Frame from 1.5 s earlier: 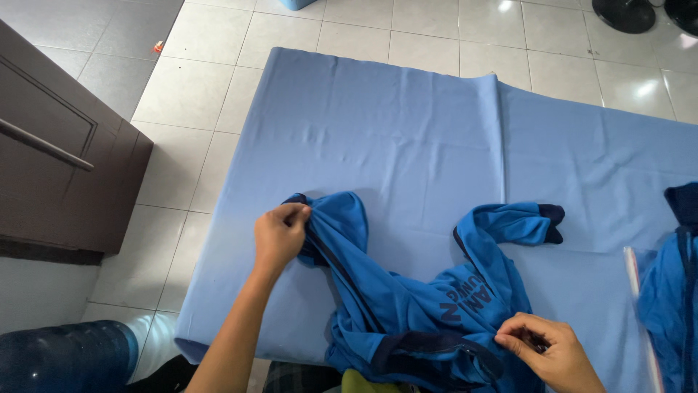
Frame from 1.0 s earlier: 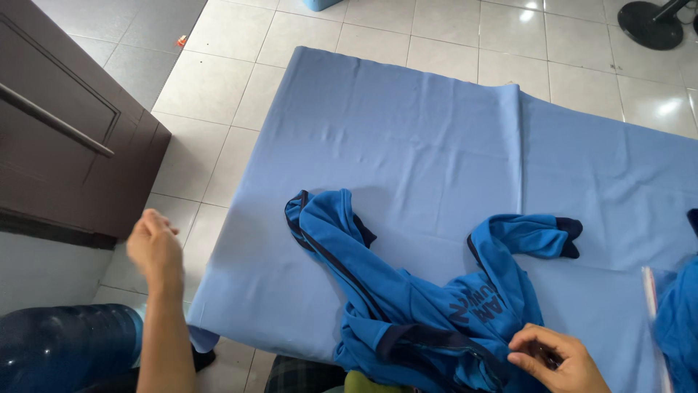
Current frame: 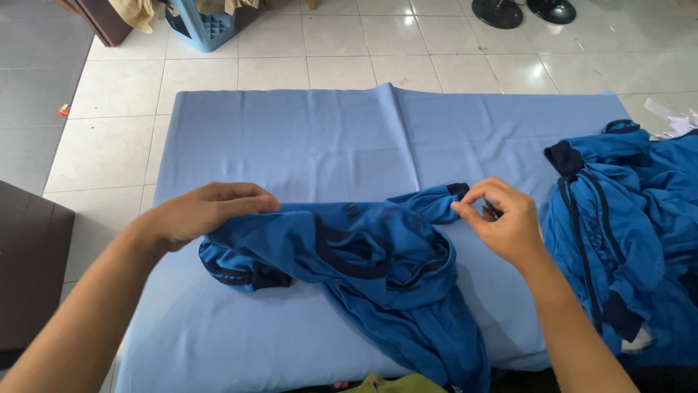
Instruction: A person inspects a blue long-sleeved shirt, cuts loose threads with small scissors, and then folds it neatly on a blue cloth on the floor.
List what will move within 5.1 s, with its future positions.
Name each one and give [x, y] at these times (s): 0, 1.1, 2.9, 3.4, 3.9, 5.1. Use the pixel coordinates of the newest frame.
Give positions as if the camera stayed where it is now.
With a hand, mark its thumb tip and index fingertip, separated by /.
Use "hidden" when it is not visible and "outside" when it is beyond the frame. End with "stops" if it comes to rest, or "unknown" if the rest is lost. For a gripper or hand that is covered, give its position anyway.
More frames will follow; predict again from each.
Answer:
blue long-sleeved shirt: [365, 262] [290, 227] [414, 100] [404, 169] hidden hidden
small blue thread scissors: [493, 211] [497, 175] hidden hidden hidden [539, 268]
left hand: [265, 205]/[271, 214] outside outside outside [184, 188]/[162, 165] unknown
right hand: [453, 216]/[464, 209] [461, 171]/[467, 173] unknown

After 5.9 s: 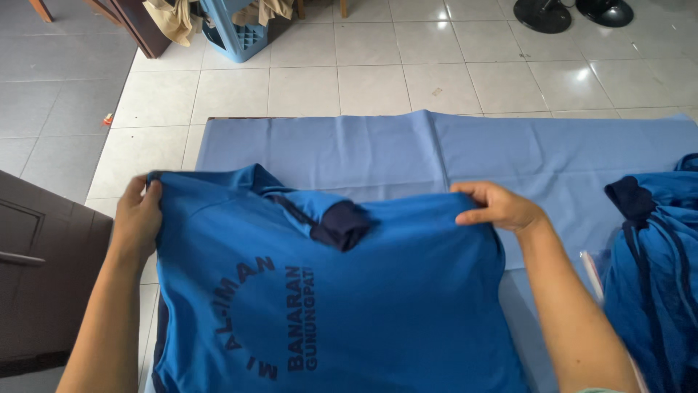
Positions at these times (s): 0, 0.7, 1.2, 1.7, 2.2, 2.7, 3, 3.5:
blue long-sleeved shirt: [333, 300] [343, 260] [340, 259] [335, 270] [341, 304] [333, 312] stops
left hand: [154, 189]/[167, 191] [176, 195]/[175, 198] [179, 196]/[174, 196] [180, 358]/[172, 372] outside [264, 307]/[240, 271] [241, 309]/[212, 274] [241, 309]/[213, 277]
right hand: [458, 225]/[453, 218] [449, 149]/[461, 164] [459, 146]/[462, 152] [495, 320]/[514, 332] [517, 371]/outside [418, 233]/[422, 226] [406, 226]/[405, 231] [360, 234]/[366, 220]

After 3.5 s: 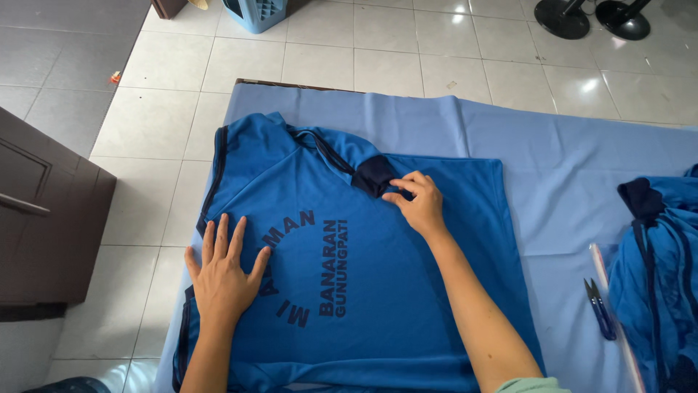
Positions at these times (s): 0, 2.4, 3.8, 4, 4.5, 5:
blue long-sleeved shirt: [360, 273] [367, 273] [361, 250] [356, 247] [348, 246] [356, 247]
left hand: [269, 257]/[244, 224] outside [193, 306]/[180, 308] [191, 313]/[175, 316] [176, 303]/[163, 309] [178, 294]/[155, 311]
right hand: [386, 201]/[392, 188] [550, 373]/[536, 361] [520, 274]/[529, 281] [518, 285]/[531, 296] [516, 299]/[525, 310] [530, 284]/[552, 290]

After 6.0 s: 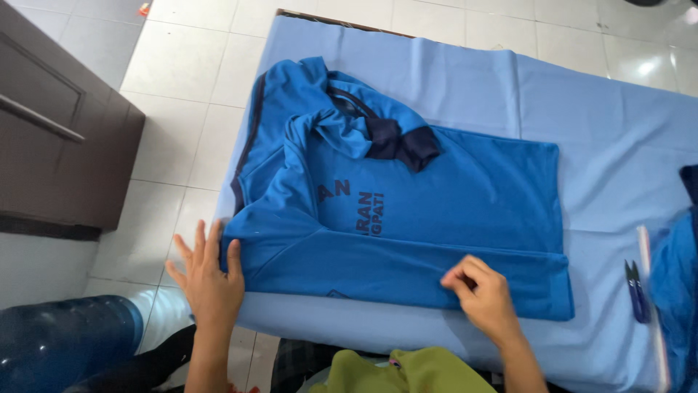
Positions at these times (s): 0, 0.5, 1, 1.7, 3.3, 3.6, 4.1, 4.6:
left hand: [239, 249]/[219, 227] [237, 244]/[229, 252] [234, 242]/[229, 249] [234, 242]/[230, 250] outside [231, 303]/[208, 284] [225, 282]/[218, 265] [237, 263]/[229, 252]
right hand: [443, 283]/[449, 292] [405, 296]/[409, 297] [283, 211]/[291, 216] [254, 233]/[270, 238] [428, 196]/[427, 187] [366, 151]/[363, 131] [502, 213]/[504, 222] [492, 220]/[500, 215]

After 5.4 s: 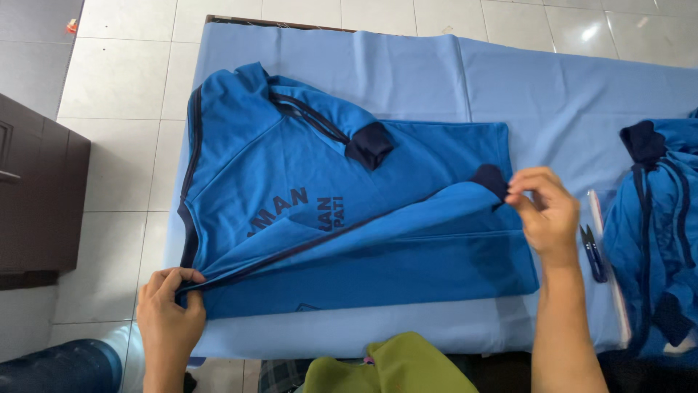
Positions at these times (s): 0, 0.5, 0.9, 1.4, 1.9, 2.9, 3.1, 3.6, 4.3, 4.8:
left hand: [189, 302]/[205, 287] [189, 304]/[205, 286] [189, 306]/[206, 290] [190, 306]/[216, 291] [221, 312]/[231, 283] [381, 296]/[383, 249] [373, 276]/[371, 241] [367, 284]/[337, 217] [327, 263]/[314, 220] [301, 249]/[284, 210]
right hand: [506, 204]/[507, 205] [485, 212]/[489, 211] [524, 239]/[523, 243] [507, 250]/[512, 251] [498, 263]/[506, 227] [466, 278]/[473, 261] [466, 278]/[467, 266] [522, 343]/[536, 367] [544, 317]/[536, 320] [531, 337]/[538, 327]

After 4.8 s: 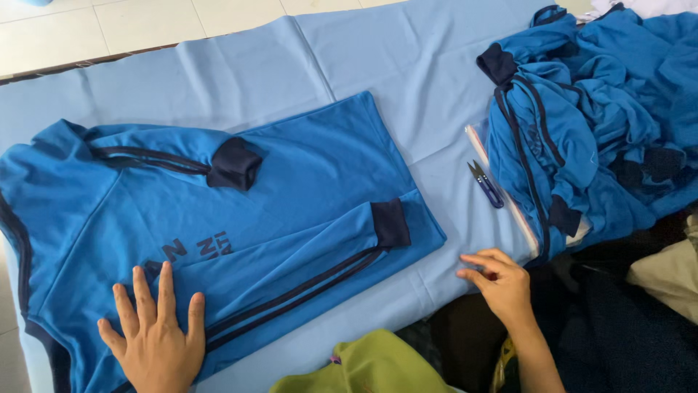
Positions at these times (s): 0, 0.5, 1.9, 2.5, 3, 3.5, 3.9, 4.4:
blue long-sleeved shirt: [234, 240] [234, 240] [272, 265] [251, 291] [241, 291] [232, 302] [250, 287] [269, 281]
left hand: [201, 300]/[165, 268] [164, 294]/[117, 273] [27, 360]/[64, 341] [57, 370]/[41, 344] [65, 373]/[66, 351] [58, 373]/[76, 355] [40, 374]/[59, 350] [54, 387]/[52, 358]
right hand: [462, 278]/[465, 268] [470, 322]/[463, 319] [424, 172]/[401, 180] [177, 282]/[183, 266] [184, 309]/[184, 267] outside/[187, 388] [380, 230]/[364, 216] [415, 191]/[408, 190]

